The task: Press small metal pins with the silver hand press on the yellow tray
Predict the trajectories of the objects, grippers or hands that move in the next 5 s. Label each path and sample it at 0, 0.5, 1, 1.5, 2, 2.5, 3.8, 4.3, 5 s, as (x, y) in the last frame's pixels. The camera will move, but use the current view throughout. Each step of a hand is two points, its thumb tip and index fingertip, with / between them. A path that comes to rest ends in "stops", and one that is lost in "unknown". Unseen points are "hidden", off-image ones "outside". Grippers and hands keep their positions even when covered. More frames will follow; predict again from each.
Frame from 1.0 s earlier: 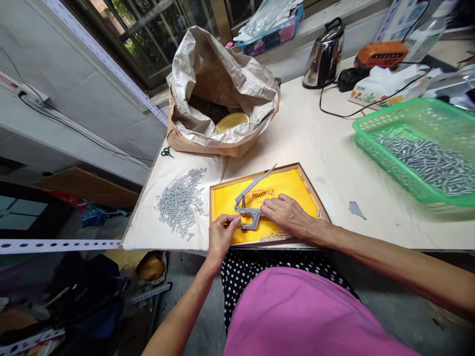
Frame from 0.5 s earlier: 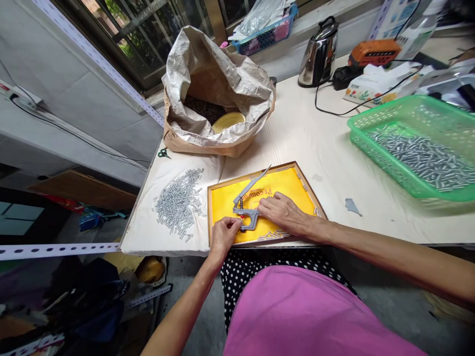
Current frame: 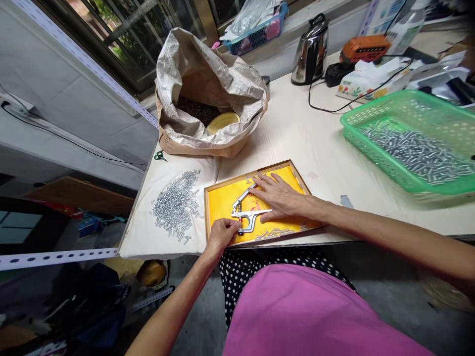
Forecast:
silver hand press: (248, 214) (249, 214) (253, 207) (254, 210) (246, 204) (250, 213) (229, 224) (248, 210) (246, 213)
small metal pin: hidden hidden hidden hidden hidden hidden hidden (198, 213) (220, 218)
left hand: (241, 223)/(238, 231) (240, 223)/(238, 229) (260, 216)/(260, 195) (262, 213)/(260, 207) (262, 217)/(264, 211) (221, 214)/(226, 213) (198, 214)/(201, 216) (197, 215)/(201, 215) (226, 224)/(230, 224)
right hand: (258, 220)/(251, 194) (259, 216)/(256, 195) (264, 216)/(260, 196) (263, 210)/(263, 206) (263, 216)/(261, 199) (265, 189)/(265, 190) (238, 225)/(240, 227) (260, 211)/(263, 214) (260, 213)/(260, 218)

